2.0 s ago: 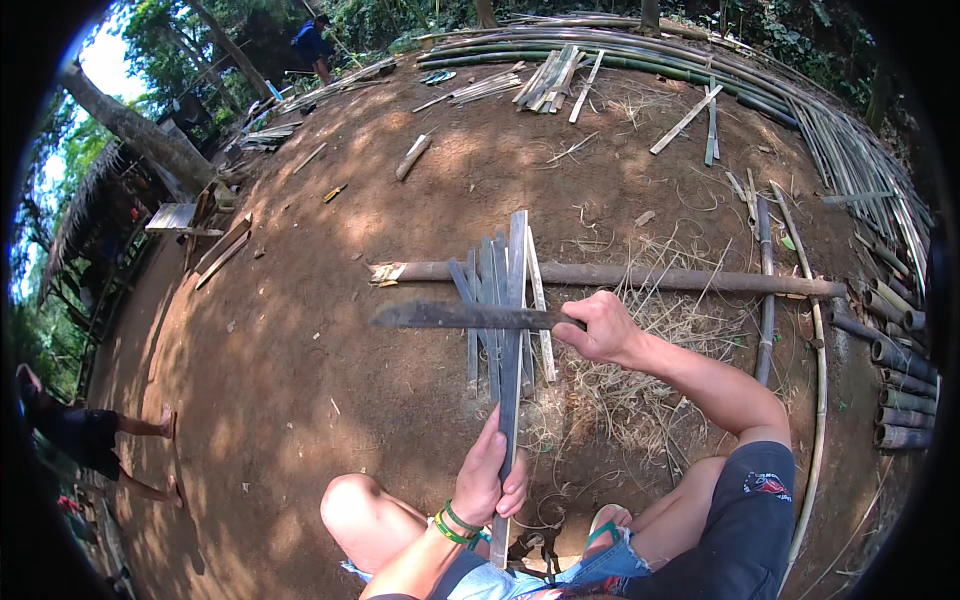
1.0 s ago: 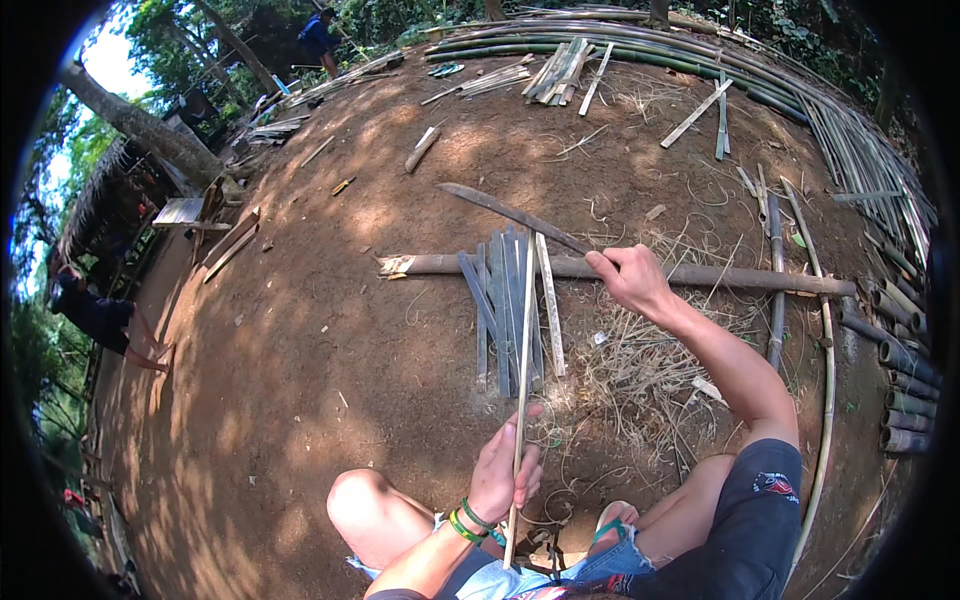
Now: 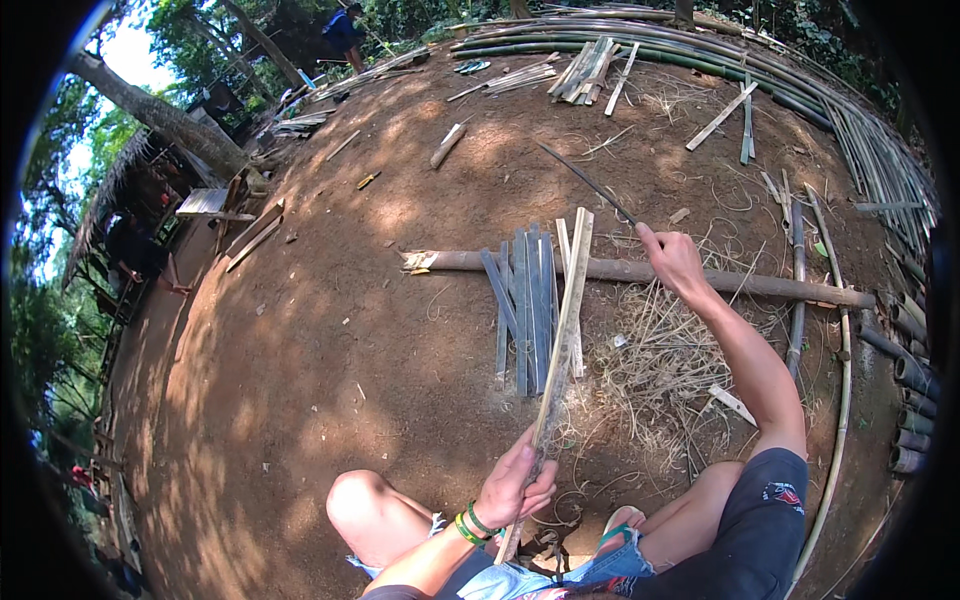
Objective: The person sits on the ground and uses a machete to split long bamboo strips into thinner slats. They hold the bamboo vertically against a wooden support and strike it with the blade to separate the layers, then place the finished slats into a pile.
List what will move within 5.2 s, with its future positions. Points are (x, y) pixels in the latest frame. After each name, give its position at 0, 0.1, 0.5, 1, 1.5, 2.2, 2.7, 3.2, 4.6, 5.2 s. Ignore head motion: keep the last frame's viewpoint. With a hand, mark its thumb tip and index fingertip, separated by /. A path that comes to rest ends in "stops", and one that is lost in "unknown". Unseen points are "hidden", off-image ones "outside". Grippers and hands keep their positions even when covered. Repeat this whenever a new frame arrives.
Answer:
machete: (605, 193) (621, 193) (511, 307) (489, 342) (559, 289) (518, 273) (529, 277) (514, 360) (635, 192) (643, 162)
bamboo slat with a mottled pale side: (554, 382) (531, 386) (518, 390) (370, 395) (499, 466) (508, 370) (535, 371) (519, 364) (564, 373) (569, 384)
left hand: (524, 441)/(547, 414) (509, 434)/(537, 410) (510, 411)/(527, 388) (449, 397)/(435, 384) (531, 413)/(525, 395) (513, 411)/(527, 394) (522, 432)/(544, 420) (521, 419)/(535, 407) (542, 448)/(561, 439) (547, 449)/(565, 441)
right hand: (635, 231)/(654, 267) (644, 229)/(655, 269) (568, 344)/(587, 359) (536, 395)/(545, 397) (550, 339)/(562, 352) (569, 321)/(583, 348) (584, 305)/(612, 318) (576, 368)/(607, 361) (650, 236)/(662, 266) (627, 218)/(630, 245)

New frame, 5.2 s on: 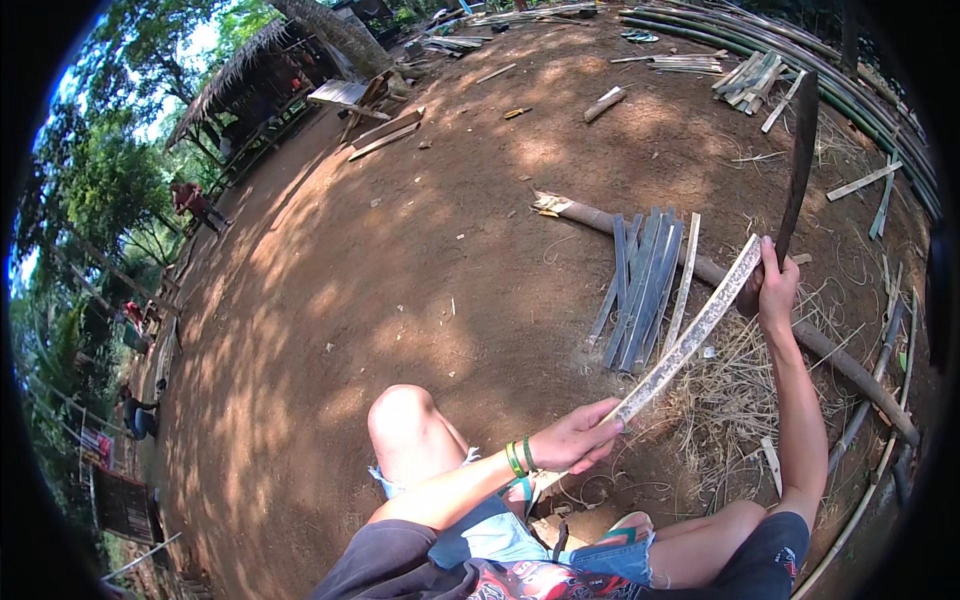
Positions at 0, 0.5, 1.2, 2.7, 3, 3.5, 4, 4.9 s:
machete: (797, 192) (762, 179) (716, 252) (666, 280) (555, 216) (737, 279) (820, 405) (814, 382)
bamboo slat with a mottled pale side: (665, 371) (633, 362) (493, 293) (373, 259) (397, 252) (579, 268) (623, 287) (621, 286)
left hand: (621, 423)/(638, 423) (591, 420)/(600, 412) (510, 361)/(487, 361) (376, 262)/(378, 268) (397, 249)/(404, 262) (575, 286)/(572, 299) (622, 304)/(608, 308) (663, 347)/(661, 341)
right hand: (767, 238)/(761, 264) (731, 230)/(729, 246) (719, 272)/(726, 283) (671, 302)/(682, 313) (578, 251)/(595, 273) (734, 308)/(743, 324) (812, 424)/(814, 439) (807, 419)/(812, 428)

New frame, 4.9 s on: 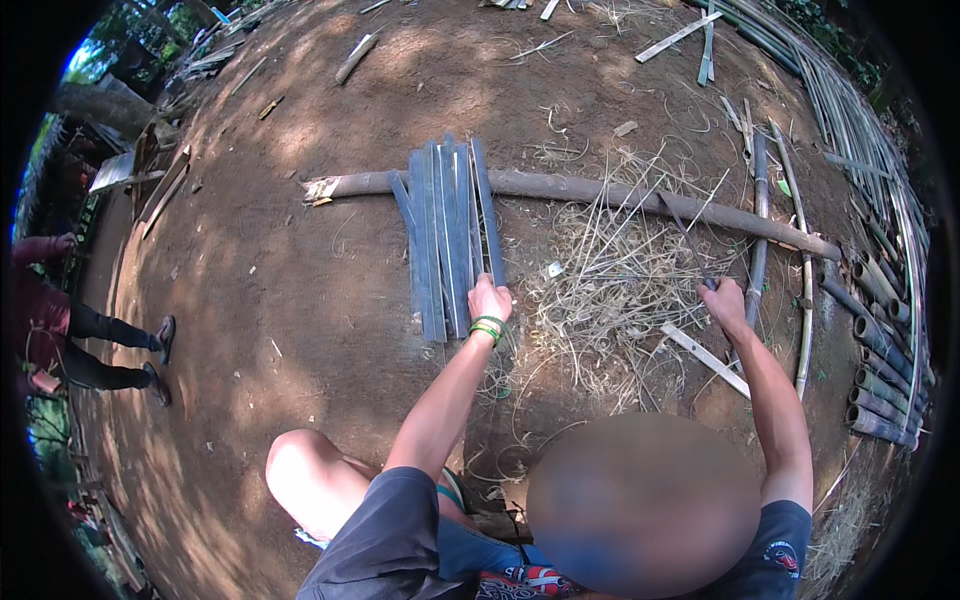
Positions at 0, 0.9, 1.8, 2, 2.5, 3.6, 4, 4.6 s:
machete: (693, 249) (716, 329) (710, 337) (717, 327) (722, 202) (638, 97) (472, 227) (527, 153)
bamboo slat with a tan side: (706, 358) (706, 358) (722, 382) (718, 383) (725, 349) (529, 177) (561, 174) (572, 332)
left hand: (498, 286)/(493, 280) (486, 343)/(489, 301) (299, 321)/(292, 287) (250, 383)/(240, 366) (377, 376)/(378, 334) (507, 251)/(536, 250) (524, 235)/(541, 213) (542, 296)/(549, 276)
right hand: (702, 289)/(712, 294) (707, 348)/(715, 341) (711, 374)/(721, 367) (715, 365)/(727, 361) (671, 274)/(682, 268) (632, 209)/(645, 232) (586, 286)/(601, 288) (616, 299)/(641, 313)

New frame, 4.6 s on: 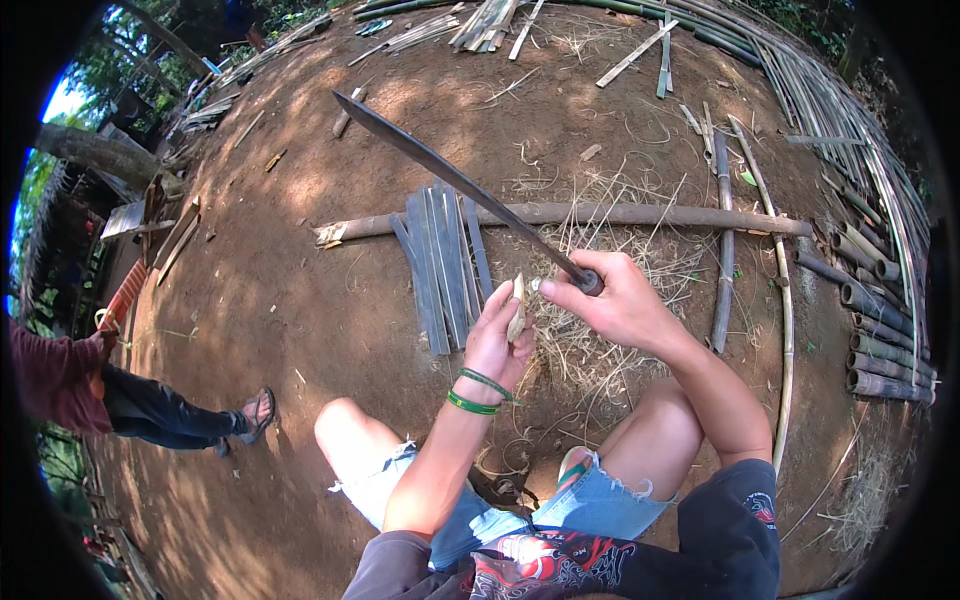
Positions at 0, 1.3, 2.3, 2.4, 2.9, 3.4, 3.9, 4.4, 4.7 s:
machete: (480, 196) (489, 322) (505, 353) (507, 345) (511, 314) (542, 353) (538, 374) (524, 286) (502, 303)
bamboo slat with a tan side: (518, 307) (508, 353) (507, 335) (506, 336) (510, 319) (488, 322) (477, 316) (477, 303) (485, 325)
left hand: (512, 298)/(519, 283) (504, 345)/(521, 338) (501, 228)/(480, 156) (522, 217)/(511, 152) (503, 289)/(486, 251) (466, 335)/(457, 327) (448, 317)/(443, 295) (483, 301)/(483, 295) (492, 332)/(488, 323)
right hand: (552, 286)/(577, 295) (553, 409)/(547, 438) (547, 401)/(557, 419) (551, 392)/(561, 416) (547, 358)/(556, 380) (546, 373)/(556, 396) (545, 391)/(544, 423) (552, 368)/(543, 405) (541, 391)/(540, 422)

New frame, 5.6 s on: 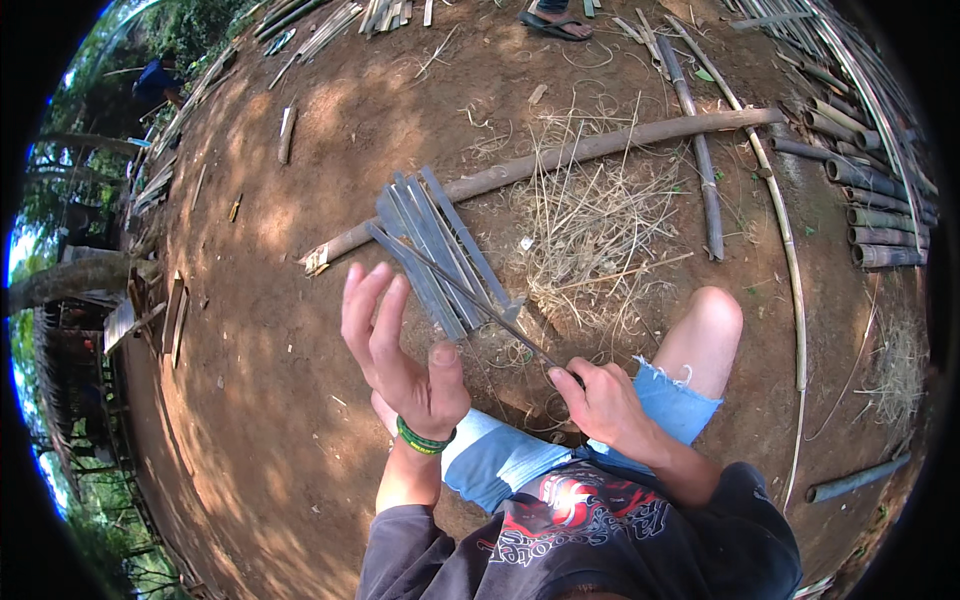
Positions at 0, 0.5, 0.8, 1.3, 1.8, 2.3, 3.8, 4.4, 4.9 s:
machete: (477, 301) (506, 323) (491, 305) (531, 314) (556, 257) (552, 134) (477, 225) (449, 294) (558, 54)
bamboo slat with a tan side: (502, 315) (514, 314) (501, 313) (473, 307) (432, 279) (506, 256) (477, 229) (474, 245) (526, 284)
left hand: (454, 348)/(399, 287) (509, 299)/(477, 243) (490, 342)/(487, 323) (458, 318)/(451, 305) (341, 339)/(337, 337) (460, 377)/(463, 352) (479, 348)/(497, 322) (476, 315)/(489, 282) (505, 387)/(526, 350)
right hand: (554, 376)/(571, 386) (553, 366)/(571, 380) (548, 359)/(563, 371) (555, 345)/(570, 366) (548, 289)/(548, 312) (517, 185)/(528, 197) (554, 220)/(591, 206) (531, 298)/(564, 282) (598, 105)/(622, 129)

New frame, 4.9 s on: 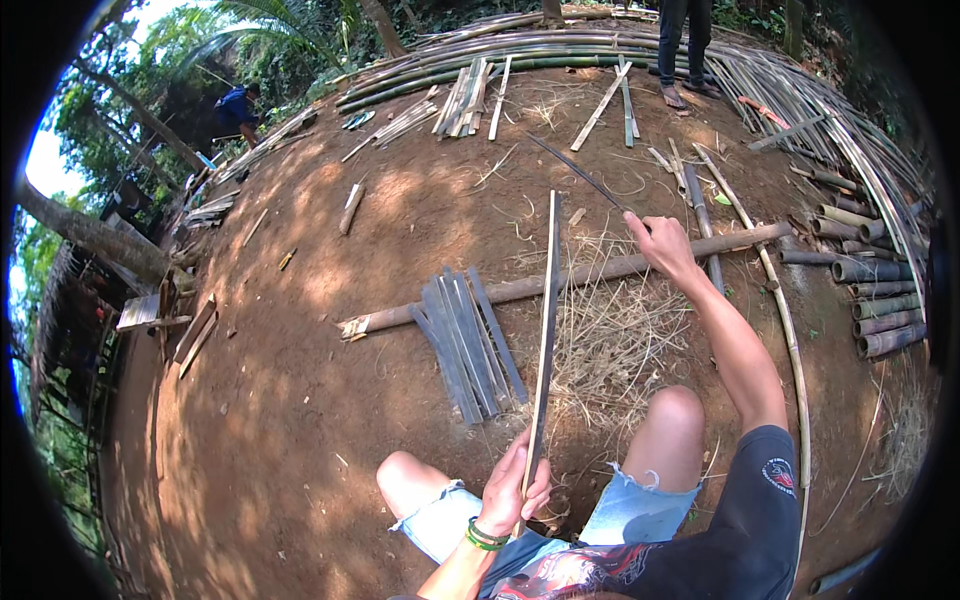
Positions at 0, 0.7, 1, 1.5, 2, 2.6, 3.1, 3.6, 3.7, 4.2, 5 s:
machete: (593, 181) (527, 265) (565, 180) (462, 386) (482, 354) (542, 205) (481, 391) (548, 248) (493, 335) (564, 222) (556, 233)
bamboo slat with a tan side: (546, 360) (530, 361) (476, 341) (494, 305) (508, 322) (496, 365) (517, 333) (517, 358) (514, 336) (556, 370) (555, 388)
left hand: (517, 443)/(539, 417) (518, 428)/(526, 400) (486, 408)/(503, 383) (490, 371)/(496, 347) (499, 398)/(519, 371) (491, 423)/(513, 400) (507, 383)/(515, 359) (504, 405)/(518, 382) (502, 372)/(511, 351) (527, 425)/(551, 405) (525, 438)/(550, 421)
right hand: (618, 225)/(637, 246) (586, 286)/(610, 297) (601, 243)/(610, 272) (537, 392)/(564, 377) (548, 357)/(581, 335) (579, 255)/(596, 279) (546, 382)/(574, 368) (589, 297)/(602, 321) (560, 354)/(583, 358) (599, 267)/(610, 289) (595, 272)/(609, 292)

